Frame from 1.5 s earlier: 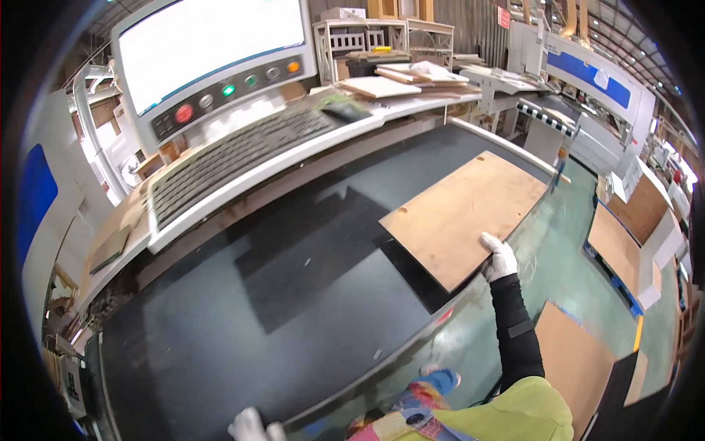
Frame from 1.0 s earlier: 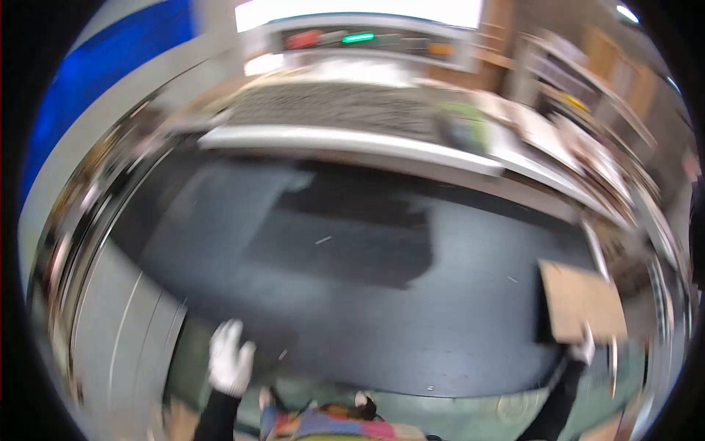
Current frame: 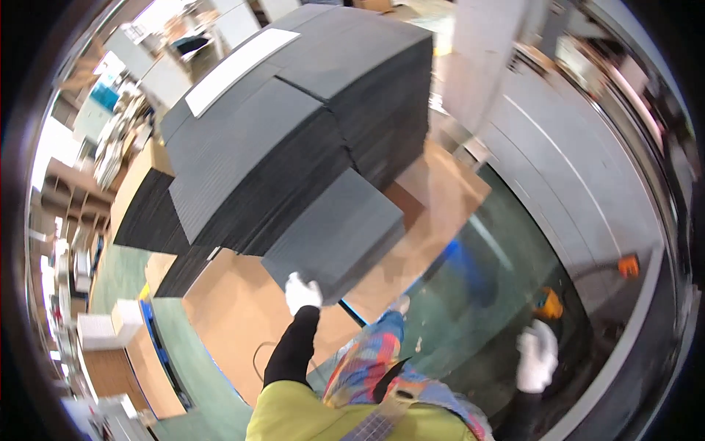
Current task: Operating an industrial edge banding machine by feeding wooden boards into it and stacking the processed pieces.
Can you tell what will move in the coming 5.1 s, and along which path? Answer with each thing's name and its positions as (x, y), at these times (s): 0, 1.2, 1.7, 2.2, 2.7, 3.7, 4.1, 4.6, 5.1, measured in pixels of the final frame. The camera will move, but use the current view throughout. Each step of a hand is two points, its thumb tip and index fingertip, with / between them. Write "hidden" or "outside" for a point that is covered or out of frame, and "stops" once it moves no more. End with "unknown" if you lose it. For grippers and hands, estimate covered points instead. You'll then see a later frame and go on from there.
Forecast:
brown board with dark edges: (333, 234) (310, 225) (448, 226) (583, 302) hidden (683, 306) (682, 306) (684, 305) (682, 316)
left hand: (311, 283)/(298, 277) (248, 283)/(249, 298) (303, 258)/(320, 268) (450, 228)/(458, 244) (657, 221)/(653, 237) (675, 290)/(679, 285) (673, 293)/(678, 291) (672, 295)/(676, 292) (674, 304)/(677, 303)
right hand: (530, 340)/(538, 326) (368, 217)/(357, 202) (501, 214)/(506, 225) (591, 370)/(576, 377) (654, 385)/(649, 382) (664, 346)/(662, 347) (664, 348)/(657, 358) (662, 333)/(659, 341) (662, 343)/(657, 352)

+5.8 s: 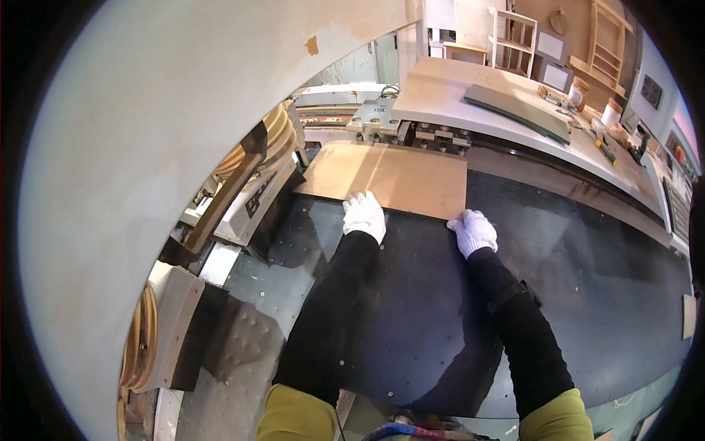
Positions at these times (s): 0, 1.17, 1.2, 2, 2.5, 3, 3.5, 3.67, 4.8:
left hand: (376, 206)/(365, 195) (373, 203)/(365, 198) (373, 203)/(365, 198) (447, 401)/(456, 378) (580, 421)/(586, 403) (610, 435)/(608, 431) unknown
right hand: (451, 223)/(463, 222) (451, 225)/(465, 222) (451, 224)/(465, 222) (452, 262)/(461, 259) (606, 405)/(609, 391) (619, 439)/(615, 437) outside outside unknown

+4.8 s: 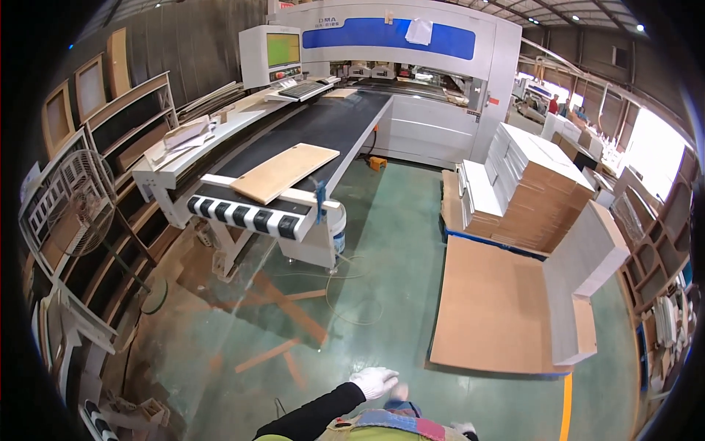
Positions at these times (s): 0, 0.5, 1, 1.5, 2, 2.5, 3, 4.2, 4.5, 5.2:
brown board with white edges: (286, 171) (286, 171) (290, 165) (290, 157) stops
left hand: (395, 382)/(394, 375) (364, 178)/(361, 178) (318, 157)/(319, 163) (373, 120)/(364, 121) (364, 106)/(359, 108) (338, 100)/(333, 101) (346, 100)/(341, 101) (343, 118)/(336, 117) (387, 107)/(385, 105) (417, 142)/(416, 143)
right hand: (451, 428)/(455, 425) (471, 281)/(473, 286) (450, 212)/(450, 217) (448, 180)/(450, 183) (398, 106)/(396, 108) (363, 93)/(364, 91) (353, 92)/(356, 94) (377, 109)/(371, 109) (425, 149)/(427, 152) (458, 164)/(458, 165)

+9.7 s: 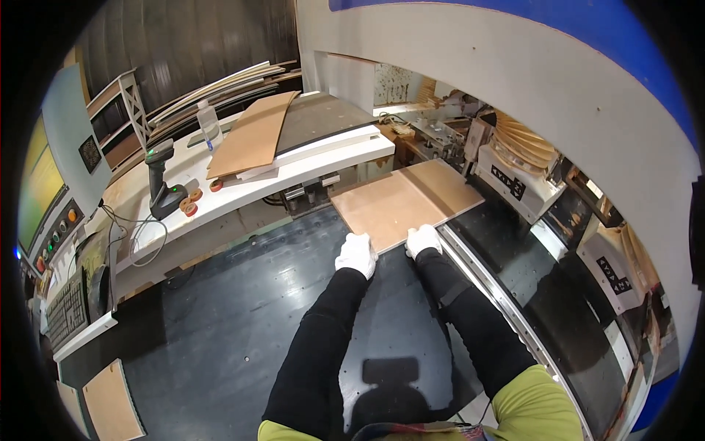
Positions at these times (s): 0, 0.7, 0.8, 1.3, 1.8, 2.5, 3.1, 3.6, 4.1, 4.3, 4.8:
brown board with white edges: (112, 402) (112, 402) (112, 402) (112, 402) (112, 402) (112, 429) hidden hidden hidden hidden hidden
left hand: (373, 256)/(366, 246) (374, 255)/(365, 241) (381, 273)/(367, 249) outside outside unknown
right hand: (411, 228)/(411, 237) (388, 287)/(403, 264) (394, 334)/(404, 300) (413, 375)/(405, 352) (200, 419)/(198, 404) (130, 406)/(136, 396) (98, 417)/(107, 416) (82, 401)/(93, 402) unknown

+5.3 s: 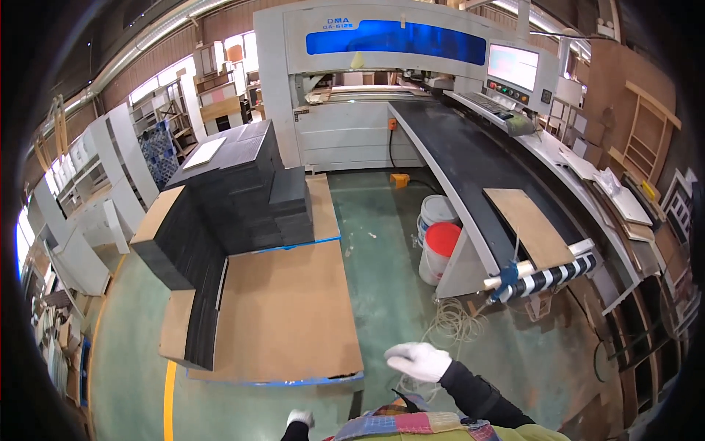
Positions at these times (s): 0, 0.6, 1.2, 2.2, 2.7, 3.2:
left hand: (313, 422)/(308, 420) (336, 295)/(333, 300) (323, 249)/(320, 253) (335, 168)/(334, 172) (354, 155)/(350, 158) (355, 166)/(351, 171)
right hand: (393, 361)/(390, 356) (402, 194)/(400, 199) (422, 148)/(426, 146) (414, 125)/(416, 125) stops

